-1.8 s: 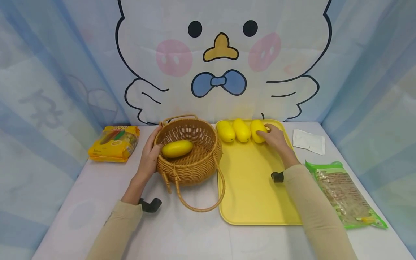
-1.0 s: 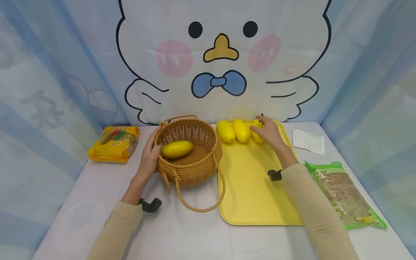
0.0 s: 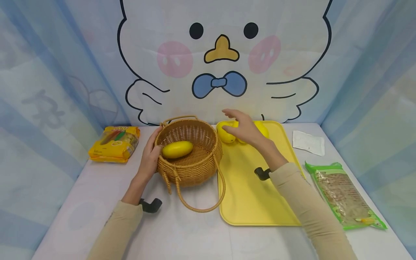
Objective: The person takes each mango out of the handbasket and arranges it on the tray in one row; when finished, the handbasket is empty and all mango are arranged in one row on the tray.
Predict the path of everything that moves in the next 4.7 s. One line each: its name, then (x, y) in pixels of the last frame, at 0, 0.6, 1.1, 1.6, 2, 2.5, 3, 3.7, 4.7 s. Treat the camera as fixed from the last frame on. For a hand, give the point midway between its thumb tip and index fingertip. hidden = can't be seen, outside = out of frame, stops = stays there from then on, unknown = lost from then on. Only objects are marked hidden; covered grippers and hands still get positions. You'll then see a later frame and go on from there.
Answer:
yellow mango: (177, 150) (177, 150) (177, 150) (177, 150) (177, 150) (176, 150) (175, 153) (176, 154) (180, 160)
right hand: (224, 119) (202, 130) (190, 137) (186, 141) (185, 144) (182, 146) (181, 149) (183, 154) (182, 156)

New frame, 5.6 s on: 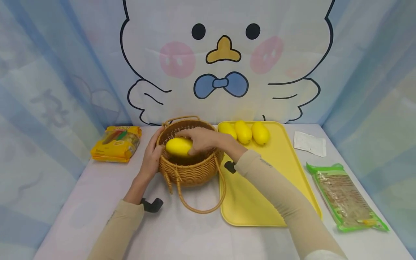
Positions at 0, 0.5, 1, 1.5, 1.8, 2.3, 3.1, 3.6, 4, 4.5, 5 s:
yellow mango: (180, 147) (189, 134) (208, 120) (228, 113) (242, 109) (257, 110) (270, 115) (273, 120) (275, 126) (278, 132) (279, 133)
right hand: (185, 144) (194, 132) (212, 117) (231, 112) (244, 108) (259, 108) (272, 114) (276, 118) (279, 124) (280, 130) (281, 129)

